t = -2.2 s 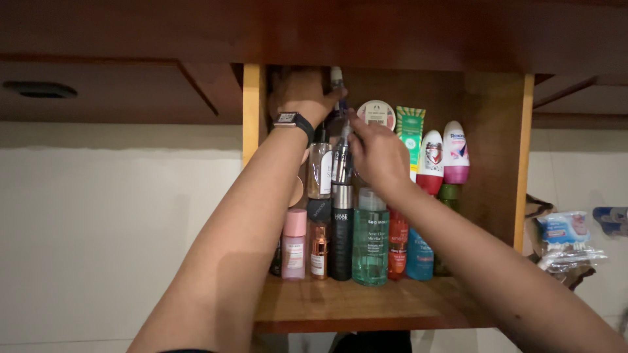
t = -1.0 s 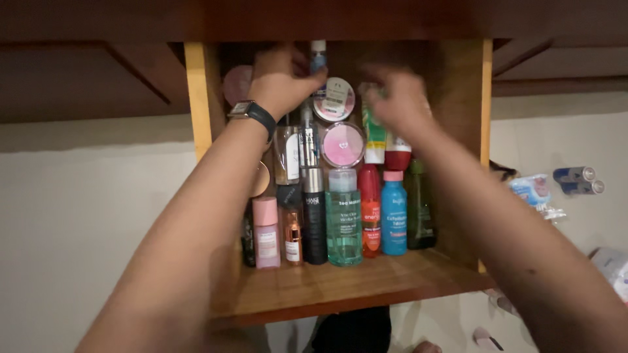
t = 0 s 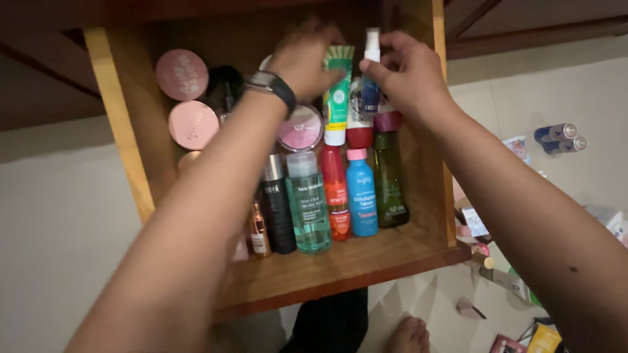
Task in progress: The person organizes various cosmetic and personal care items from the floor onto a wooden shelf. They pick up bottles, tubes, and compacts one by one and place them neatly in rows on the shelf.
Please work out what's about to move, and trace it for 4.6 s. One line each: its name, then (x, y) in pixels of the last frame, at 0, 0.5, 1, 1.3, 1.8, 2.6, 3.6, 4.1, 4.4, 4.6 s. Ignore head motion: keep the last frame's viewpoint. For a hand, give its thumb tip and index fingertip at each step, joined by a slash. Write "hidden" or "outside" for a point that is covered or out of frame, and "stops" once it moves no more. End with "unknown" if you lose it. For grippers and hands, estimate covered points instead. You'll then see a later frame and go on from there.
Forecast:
small blue spray bottle with white cap: (371, 76) (435, 130) (386, 120) (328, 98) (328, 111) (343, 78) (355, 65) (351, 58) stops
green and yellow tube: (338, 95) (391, 172) (395, 184) stops
pink compact with clear lid: (300, 127) (300, 127) (300, 127) (300, 127) (300, 127) (310, 122) (306, 119) (306, 119) (312, 123) (317, 120)
round white jar with rose label: (269, 67) (269, 67) (269, 67) (269, 67) (269, 67) (269, 67) (330, 58) (319, 77) (335, 66) (335, 66)
left hand: (343, 78)/(338, 44) (395, 132)/(394, 126) (357, 145)/(375, 120) (286, 134)/(289, 100) (272, 138)/(271, 115) (301, 126)/(287, 106) (327, 81)/(309, 41) (317, 97)/(322, 37) (299, 133)/(292, 117) (310, 126)/(301, 114)
right hand: (363, 66)/(376, 45) (432, 119)/(443, 100) (393, 119)/(405, 92) (326, 94)/(334, 54) (321, 102)/(322, 75) (340, 65)/(347, 33) (358, 52)/(371, 18) stops

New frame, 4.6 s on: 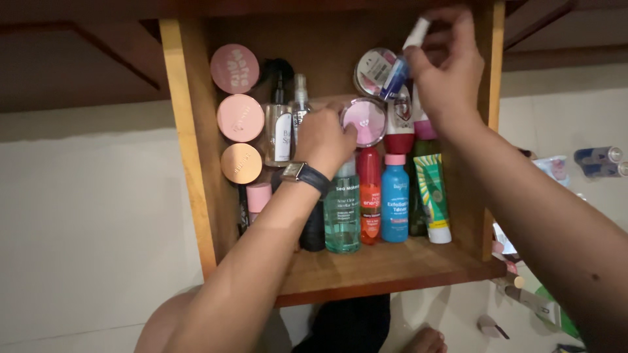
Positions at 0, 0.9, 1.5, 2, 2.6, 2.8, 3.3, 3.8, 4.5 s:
small blue spray bottle with white cap: (403, 62) (322, 118) (333, 113) stops
pink compact with clear lid: (363, 123) (375, 117) stops
white and taupe tube: (534, 304) (534, 304) (534, 304) (534, 304) (571, 266) (625, 262) (436, 103) (348, 97) (342, 111)
left hand: (350, 127)/(342, 113) (283, 126)/(274, 99) (319, 123)/(315, 98) (542, 269)/(560, 262) (548, 299)/(558, 293) (554, 298)/(570, 291) (357, 170)/(358, 145) (347, 153)/(339, 141) (304, 136)/(300, 114)
right hand: (412, 51)/(433, 18) (319, 102)/(322, 82) (416, 83)/(411, 68) outside/(627, 250) (569, 269)/(582, 262) outside (444, 100)/(448, 76) (349, 74)/(344, 51) (340, 88)/(342, 72)

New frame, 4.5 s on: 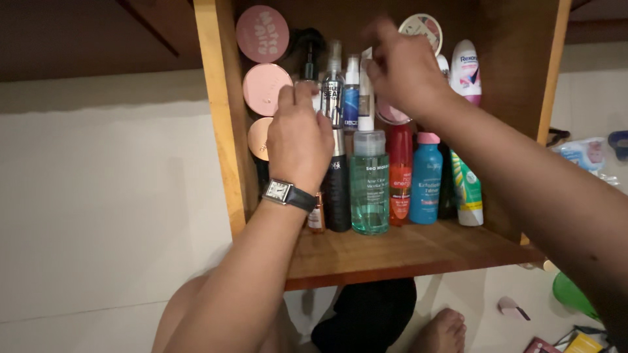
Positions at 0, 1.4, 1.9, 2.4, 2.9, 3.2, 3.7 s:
left hand: (321, 118)/(318, 93) (319, 111)/(318, 89) (319, 118)/(331, 80) (321, 118)/(327, 78) (327, 119)/(326, 81) stops
right hand: (365, 63)/(369, 45) (368, 109)/(374, 43) (355, 99)/(339, 65) (356, 65)/(363, 42) (371, 59)/(357, 42) (385, 62)/(376, 48) (356, 116)/(362, 84)

